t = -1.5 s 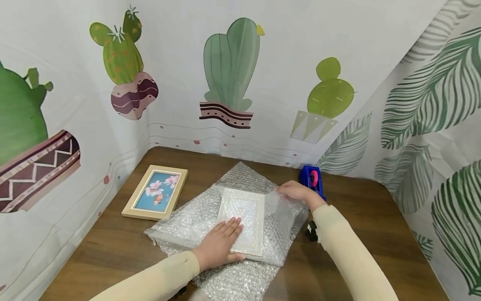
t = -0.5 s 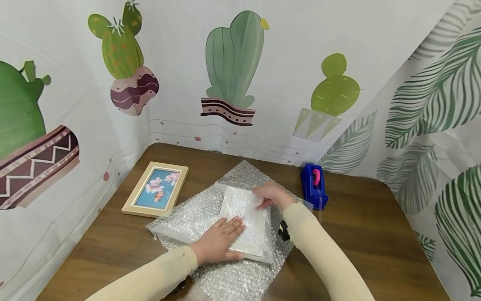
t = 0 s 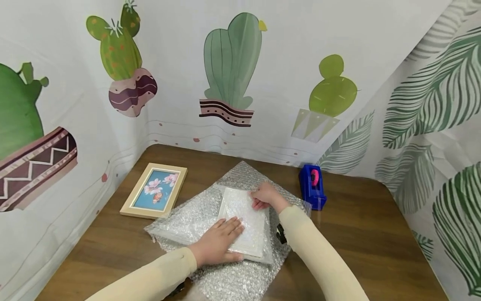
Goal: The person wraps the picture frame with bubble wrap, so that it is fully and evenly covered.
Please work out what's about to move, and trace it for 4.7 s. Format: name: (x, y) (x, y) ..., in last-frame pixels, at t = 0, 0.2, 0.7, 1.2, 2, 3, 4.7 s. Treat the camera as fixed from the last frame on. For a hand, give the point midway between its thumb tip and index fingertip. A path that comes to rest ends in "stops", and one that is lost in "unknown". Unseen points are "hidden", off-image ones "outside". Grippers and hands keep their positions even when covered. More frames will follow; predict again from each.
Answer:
right hand: (252, 198) (251, 200) (255, 198) (269, 218) (267, 221) (254, 237) unknown

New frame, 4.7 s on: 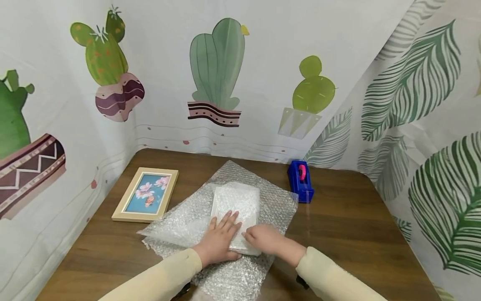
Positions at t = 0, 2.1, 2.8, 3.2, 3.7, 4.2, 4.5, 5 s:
bubble wrap sheet: (222, 219) (220, 221) (219, 217) (230, 217) (235, 217) stops
left hand: (241, 240) (200, 248) (206, 245) (209, 226) (217, 232) (223, 235) (225, 235) (234, 236)

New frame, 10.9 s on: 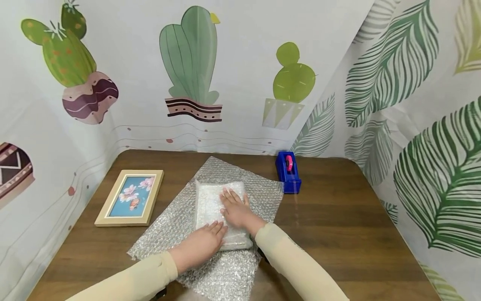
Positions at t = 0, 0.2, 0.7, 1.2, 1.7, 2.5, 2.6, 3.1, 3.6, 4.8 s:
left hand: (224, 237) (224, 237) (222, 242) (225, 243) (242, 243) (239, 239) stops

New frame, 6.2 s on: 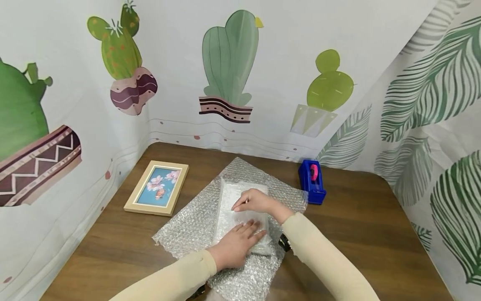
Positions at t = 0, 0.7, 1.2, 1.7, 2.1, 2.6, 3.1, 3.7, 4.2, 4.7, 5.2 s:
piece of clear tape: (234, 211) (219, 208) (225, 215) (227, 218) (236, 215) (244, 210) hidden hidden hidden hidden hidden
left hand: (257, 242) (256, 242) (257, 242) (257, 243) (257, 243) (257, 243) (257, 243) (258, 241) (254, 237) (229, 212) (219, 229)
right hand: (235, 211) (218, 208) (225, 217) (231, 219) (240, 215) (248, 210) (252, 207) (260, 199) (259, 221) (259, 223) (265, 221)

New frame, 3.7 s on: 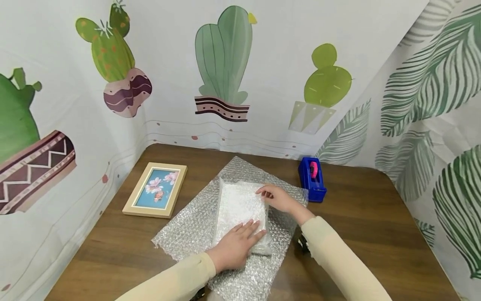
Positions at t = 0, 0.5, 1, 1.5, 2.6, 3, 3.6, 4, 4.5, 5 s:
white picture frame: (243, 217) (241, 217) (242, 217) (242, 217) (241, 215) (242, 212) (258, 195) (270, 180) (291, 165) (340, 170)
bubble wrap sheet: (243, 217) (241, 216) (242, 216) (242, 216) (241, 215) (242, 211) (258, 194) (270, 179) (291, 164) (340, 169)
left hand: (258, 242) (254, 238) (227, 213) (218, 230) (218, 230) (219, 226) (234, 207) (245, 191) (268, 177) (315, 182)
right hand: (259, 199) (258, 221) (259, 223) (265, 221) (264, 220) (266, 217) (283, 201) (295, 185) (319, 168) (370, 173)

